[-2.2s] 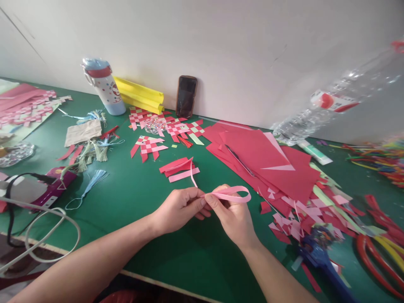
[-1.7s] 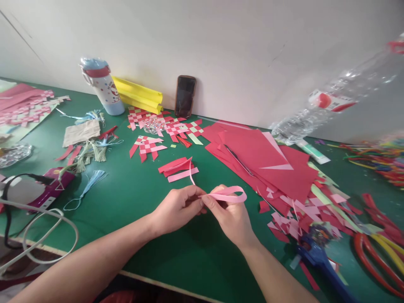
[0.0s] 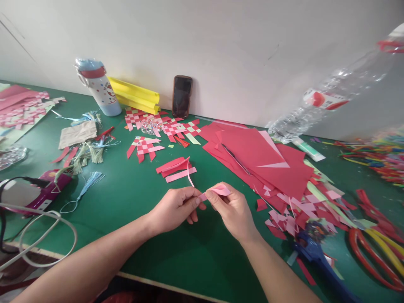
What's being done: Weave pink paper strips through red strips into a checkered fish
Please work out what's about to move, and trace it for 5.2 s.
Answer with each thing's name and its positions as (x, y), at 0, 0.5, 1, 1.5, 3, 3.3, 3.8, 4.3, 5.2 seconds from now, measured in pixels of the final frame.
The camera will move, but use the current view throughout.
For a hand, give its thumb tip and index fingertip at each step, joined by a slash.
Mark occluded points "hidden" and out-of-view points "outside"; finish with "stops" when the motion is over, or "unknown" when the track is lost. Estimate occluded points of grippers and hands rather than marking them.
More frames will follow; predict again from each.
pink paper strip: (213, 193) (210, 192) (216, 192) (217, 190) (215, 192) (206, 200) (198, 204) (204, 197) (204, 199)
pink paper strip: (181, 174) (181, 174) (181, 174) (181, 174) (181, 174) (181, 174) (181, 174) (191, 172) (192, 170)
red paper strip: (170, 164) (170, 164) (170, 164) (170, 164) (170, 164) (170, 164) (170, 164) (187, 162) (186, 167)
red paper strip: (175, 168) (175, 168) (175, 168) (175, 168) (175, 168) (175, 168) (175, 168) (181, 169) (190, 169)
left hand: (206, 198)/(204, 207) (205, 197)/(199, 211) (208, 200)/(201, 210) (206, 194)/(203, 199) (206, 197)/(199, 204) (207, 204)/(203, 210) (196, 189)/(196, 193) (195, 176)/(180, 151) (189, 175)/(186, 171)
right hand: (206, 190)/(208, 199) (220, 182)/(224, 194) (208, 188)/(213, 198) (211, 187)/(215, 196) (232, 176)/(230, 192) (212, 187)/(212, 202) (214, 185)/(215, 194) (219, 181)/(219, 191) (221, 183)/(219, 190)

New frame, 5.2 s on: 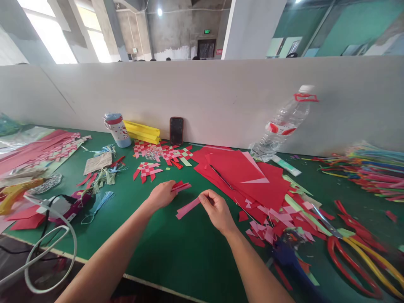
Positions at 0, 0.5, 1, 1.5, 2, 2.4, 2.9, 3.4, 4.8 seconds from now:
pink paper strip: (188, 208) (194, 205) (192, 198) (185, 204) (186, 204) (184, 210) (178, 217) (174, 216) (200, 197)
pink paper strip: (182, 187) (192, 196) (192, 192) (192, 194) (192, 191) (197, 196) hidden hidden (200, 182)
red paper strip: (177, 184) (187, 210) (186, 194) (186, 193) (186, 191) (193, 194) (190, 199) (188, 198) (196, 187)
red paper strip: (181, 186) hidden hidden hidden hidden hidden hidden hidden (192, 189)
left hand: (181, 191)/(179, 189) (201, 204)/(196, 204) (197, 195)/(194, 205) (199, 199)/(201, 200) (194, 193)/(200, 199) (198, 198)/(204, 207) (201, 202)/(198, 211) (198, 198)/(196, 211) (187, 199)/(194, 193)
right hand: (199, 194)/(200, 201) (205, 190)/(205, 194) (208, 188)/(210, 192) (202, 191)/(205, 195) (203, 191)/(206, 194) (202, 192)/(204, 196) (195, 197)/(197, 196) (195, 197)/(193, 195) (212, 193)/(211, 196)

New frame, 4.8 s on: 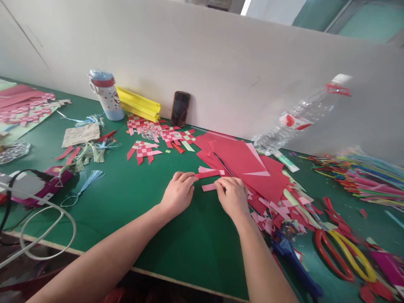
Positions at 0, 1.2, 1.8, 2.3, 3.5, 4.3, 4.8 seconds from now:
red paper strip: (203, 175) (192, 170) (204, 184) (205, 195) (187, 187) (185, 188) (170, 203)
red paper strip: (213, 173) (213, 173) (213, 173) (213, 173) (213, 173) (198, 184) (214, 178)
left hand: (190, 186)/(198, 181) (186, 176)/(187, 186) (197, 190)/(196, 204) (194, 182)/(197, 195) (193, 181)/(192, 184) (189, 184)/(189, 186) (170, 199)/(164, 204)
right hand: (217, 182)/(214, 185) (211, 182)/(210, 177) (199, 188)/(198, 194) (197, 191)/(196, 199) (188, 201)/(196, 213) (206, 181)/(200, 180) (217, 179)/(217, 177)

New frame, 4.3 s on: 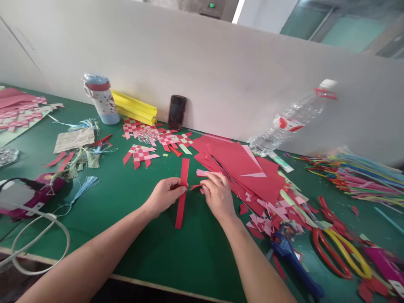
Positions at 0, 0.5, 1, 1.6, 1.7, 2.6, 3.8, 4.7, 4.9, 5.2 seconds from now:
pink paper strip: (203, 173) (203, 173) (203, 173) (203, 173) (203, 173) (203, 173) (210, 204) (184, 247) (184, 247) (176, 249)
red paper strip: (183, 192) (169, 208) (157, 205) (159, 203) (157, 203) (168, 211) (168, 213) (159, 204) (169, 219) (166, 228)
red paper strip: (196, 187) (213, 181) (195, 206) (172, 248) (184, 214) (205, 162) (211, 176) stops
left hand: (187, 187)/(187, 189) (169, 204)/(163, 209) (161, 200)/(161, 199) (162, 200)/(161, 199) (159, 198)/(159, 196) (163, 207)/(165, 211) (162, 208)/(165, 209) (158, 200)/(160, 198) (163, 211)/(162, 216) (158, 215)/(158, 225)
right hand: (205, 184)/(199, 183) (216, 182)/(215, 179) (200, 212)/(202, 212) (177, 251)/(174, 252) (191, 237)/(190, 235) (217, 175)/(216, 176) (210, 212)/(213, 215) (186, 255)/(181, 258) (190, 254)/(184, 257) (183, 259)/(176, 265)

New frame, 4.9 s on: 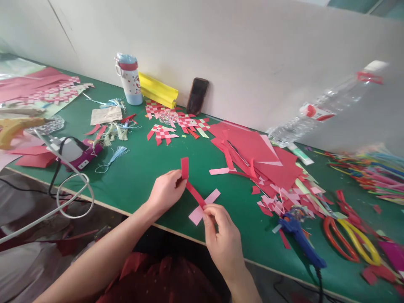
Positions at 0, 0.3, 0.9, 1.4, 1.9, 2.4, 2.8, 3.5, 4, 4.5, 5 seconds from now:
pink paper strip: (205, 206) (198, 207) (200, 194) (202, 188) (201, 190) (203, 191) (203, 192) (203, 191) (204, 190) (205, 190) (202, 199)
red paper strip: (190, 186) (187, 193) (192, 200) (208, 208) (202, 220) (197, 212) (196, 210) (200, 212) (195, 207) (195, 203) (200, 206)
left hand: (184, 180)/(183, 185) (180, 184)/(179, 191) (188, 197)/(190, 200) (192, 208)/(193, 203) (194, 212)/(198, 201) (187, 203)/(196, 199) (186, 201)/(195, 196) (184, 224)/(193, 212) (186, 224)/(192, 206) (185, 222)/(194, 207) (187, 219)/(194, 206)
right hand: (209, 213)/(204, 214) (202, 216)/(198, 218) (202, 204)/(201, 206) (203, 200)/(206, 188) (216, 221)/(212, 209) (206, 223)/(198, 216) (209, 225)/(201, 218) (213, 212)/(204, 204) (200, 205)/(192, 200) (201, 203)/(194, 195) (209, 203)/(204, 194)

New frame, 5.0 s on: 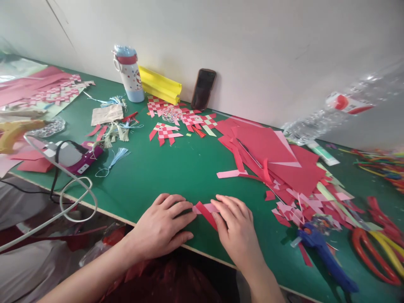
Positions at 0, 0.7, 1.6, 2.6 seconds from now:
pink paper strip: (209, 208) (211, 209) (202, 210) (202, 186)
left hand: (192, 231)/(199, 216) (196, 209)/(195, 208) (185, 204)/(191, 211) (192, 199)/(191, 205)
right hand: (217, 212)/(211, 202) (215, 213)/(211, 206) (216, 213)/(214, 202) (204, 208)/(201, 197)

